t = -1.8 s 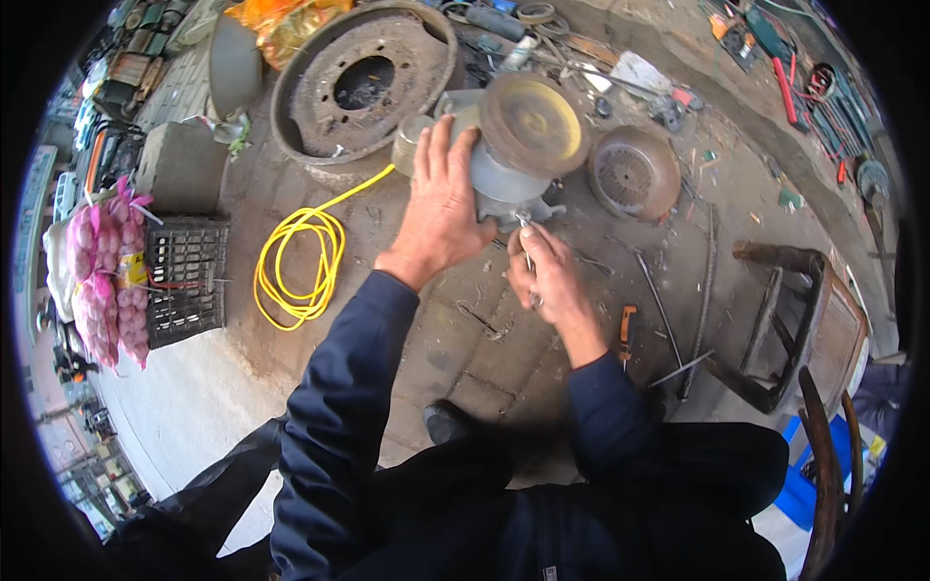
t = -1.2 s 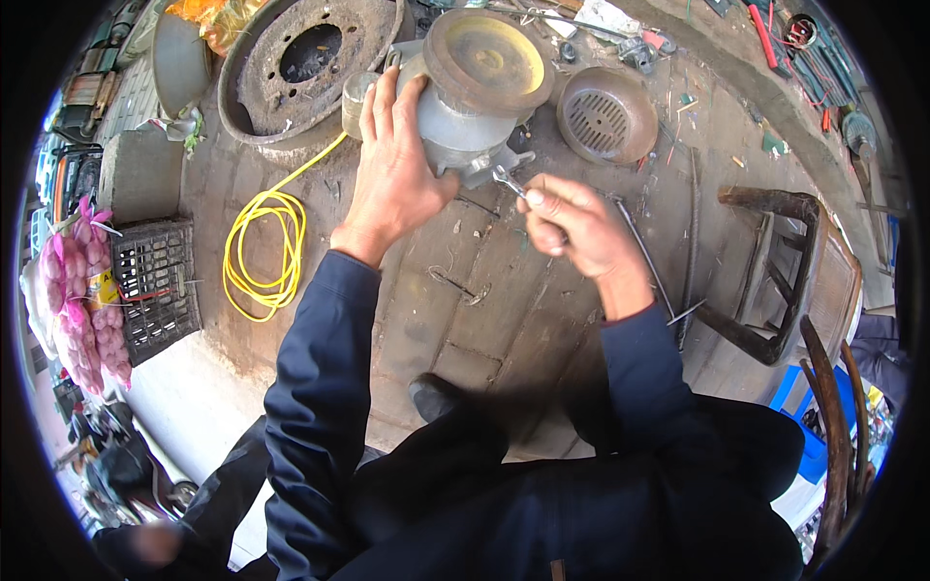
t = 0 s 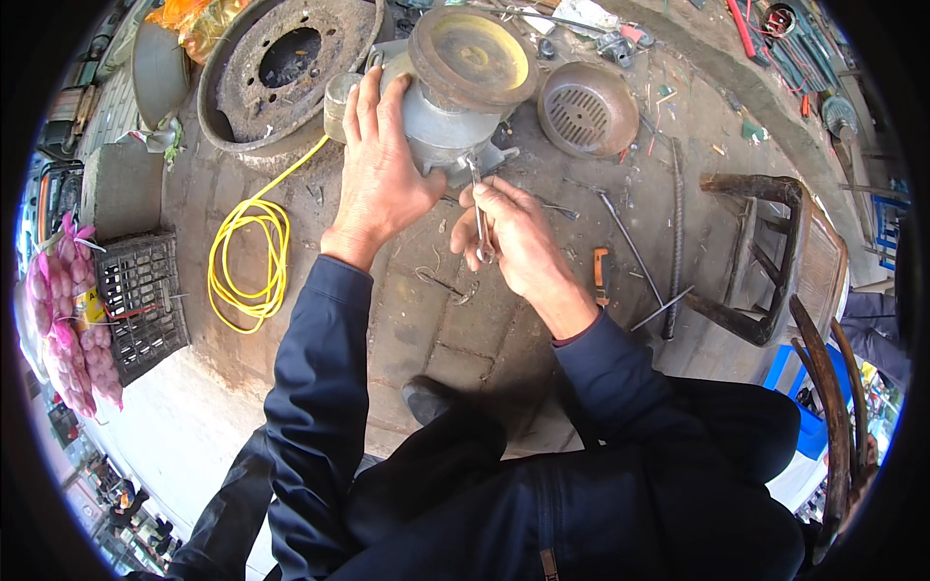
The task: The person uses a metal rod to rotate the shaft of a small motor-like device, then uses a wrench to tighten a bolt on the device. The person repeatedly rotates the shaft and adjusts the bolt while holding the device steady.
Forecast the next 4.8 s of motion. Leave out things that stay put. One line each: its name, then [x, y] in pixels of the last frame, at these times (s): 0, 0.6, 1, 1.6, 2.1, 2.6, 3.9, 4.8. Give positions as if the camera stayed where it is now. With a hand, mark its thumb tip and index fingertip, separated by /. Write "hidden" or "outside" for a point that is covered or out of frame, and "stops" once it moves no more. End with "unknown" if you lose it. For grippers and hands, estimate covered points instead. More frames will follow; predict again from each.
small silver wrench: [480, 212] [487, 213] [456, 218] [444, 203] [519, 140] [475, 225] [534, 165] [475, 154]
right hand: [480, 183]/[462, 200] [484, 188]/[467, 207] [461, 185]/[440, 201] [459, 170]/[433, 182] [528, 127]/[538, 148] [477, 201]/[461, 213] [533, 168]/[538, 181] [464, 162]/[490, 154]

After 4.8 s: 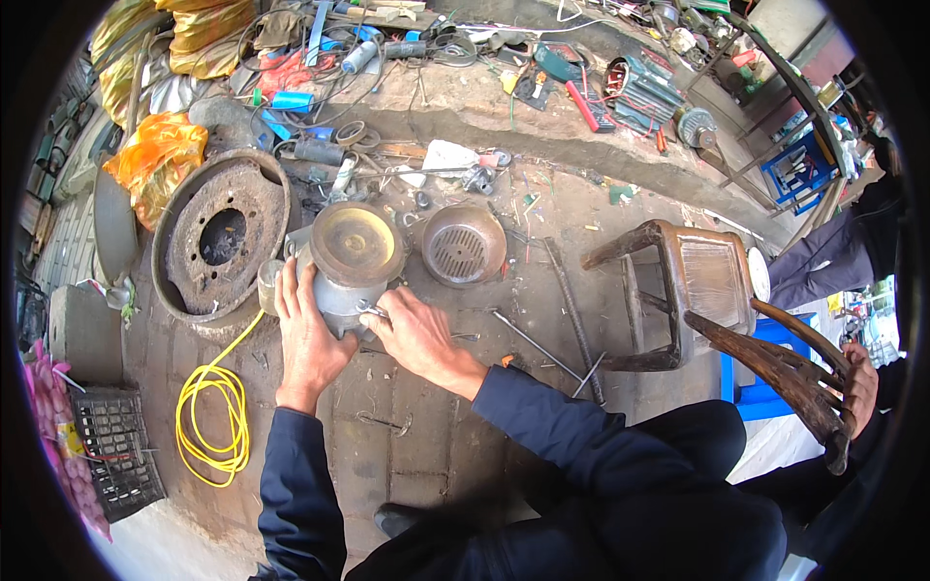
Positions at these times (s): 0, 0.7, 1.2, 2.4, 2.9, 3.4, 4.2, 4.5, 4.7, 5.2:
small silver wrench: [376, 311] [379, 315] [374, 315] [376, 312] [376, 311] [377, 310] [388, 307] stops

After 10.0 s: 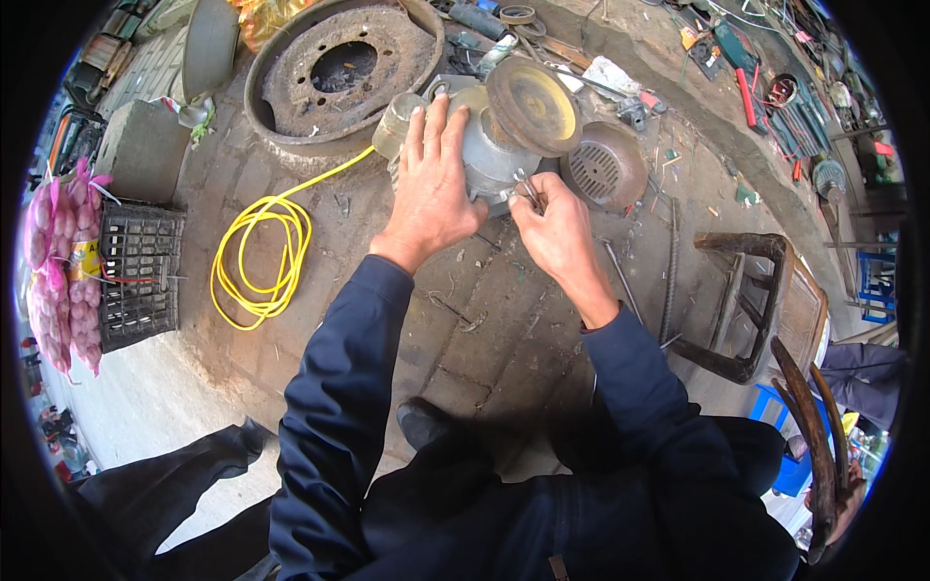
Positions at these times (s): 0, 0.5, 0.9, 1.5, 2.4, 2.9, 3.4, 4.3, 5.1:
grey electric motor with pulley: [491, 137] [491, 137] [491, 137] [489, 144] [457, 201] [441, 212] [459, 204] [507, 285] [466, 274]
small silver wrench: [529, 190] [529, 191] [568, 228] [574, 285] [574, 285] [574, 285] [574, 285] hidden hidden
left hand: [473, 196]/[459, 110] [474, 195]/[460, 108] [474, 194]/[460, 106] [474, 203]/[456, 115] [387, 227]/[368, 213] [383, 208]/[391, 205] [425, 245]/[444, 235] [485, 344]/[507, 326] [459, 330]/[479, 312]
right hand: [511, 192]/[527, 194] [514, 193]/[529, 197] [556, 238]/[561, 239] [590, 142]/[569, 150] [502, 227]/[509, 213] [473, 222]/[479, 214] [526, 187]/[519, 178] [574, 277]/[567, 255] [518, 249]/[514, 235]

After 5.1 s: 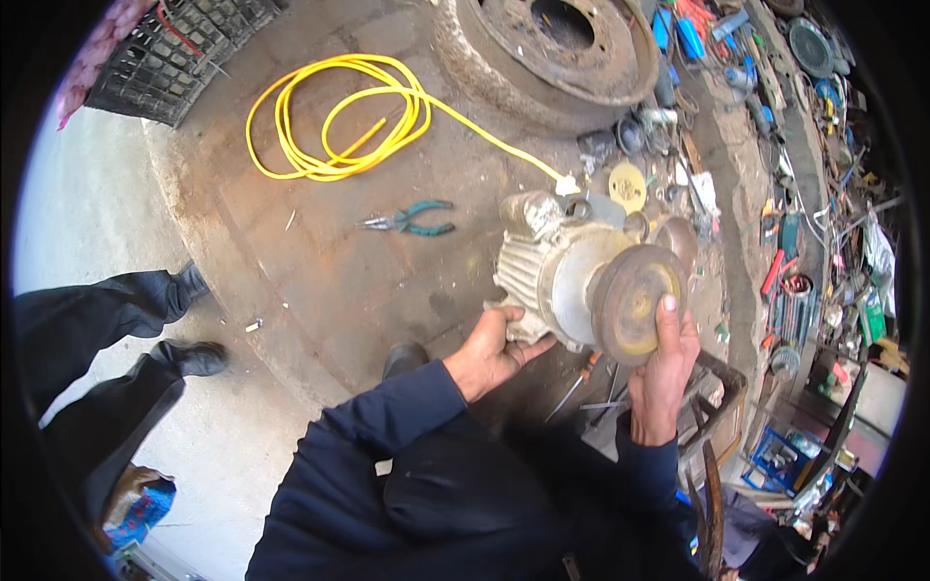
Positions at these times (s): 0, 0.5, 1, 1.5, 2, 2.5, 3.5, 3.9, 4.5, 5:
grey electric motor with pulley: [584, 276] [589, 278] [594, 275] [596, 279] [595, 279] [597, 277] [591, 264] [590, 265] [585, 257] [586, 256]
left hand: [525, 312]/[537, 304] [529, 304]/[542, 298] [529, 304]/[540, 296] [533, 305]/[544, 297] [533, 307]/[545, 298] [533, 307]/[544, 298] [535, 292]/[546, 284] [532, 290]/[544, 284] [536, 284]/[547, 278] [534, 282]/[544, 278]
right hand: [674, 298]/[659, 281] [681, 296]/[667, 286] [685, 296]/[669, 281] [697, 293]/[679, 280] [703, 295]/[683, 284] [698, 295]/[679, 284] [694, 277]/[674, 273] [696, 282]/[674, 273] [704, 272]/[686, 270] [707, 272]/[686, 273]

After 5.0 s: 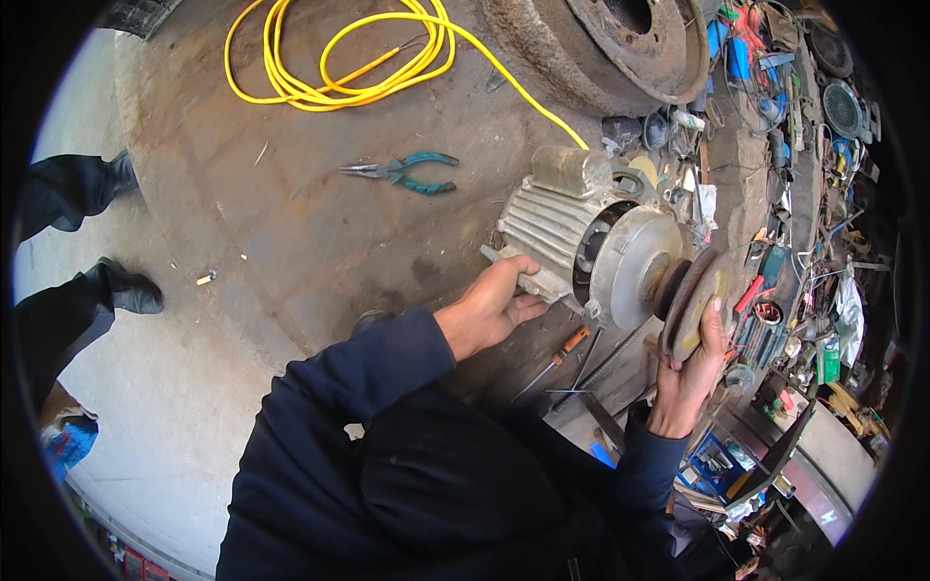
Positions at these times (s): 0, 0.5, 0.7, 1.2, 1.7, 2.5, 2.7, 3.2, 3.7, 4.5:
grey electric motor with pulley: [599, 250] [613, 252] [613, 252] [613, 252] [609, 243] [533, 213] [509, 243] [494, 283] [501, 302] [518, 268]
left hand: [538, 266]/[544, 261] [530, 321]/[514, 296] [650, 480]/[672, 462] [647, 379]/[700, 303] [675, 209]/[634, 189] [561, 185]/[573, 209] [535, 205]/[561, 225] [437, 246]/[474, 246] [476, 270]/[497, 277] [539, 199]/[544, 210]
right hand: [721, 300]/[699, 294] [758, 270]/[731, 272] [716, 242]/[705, 259] [678, 237]/[666, 243] [642, 222]/[620, 222] [573, 229]/[555, 215] [569, 238]/[547, 217] [572, 282]/[538, 271] [562, 295]/[543, 288] [544, 298]/[525, 282]

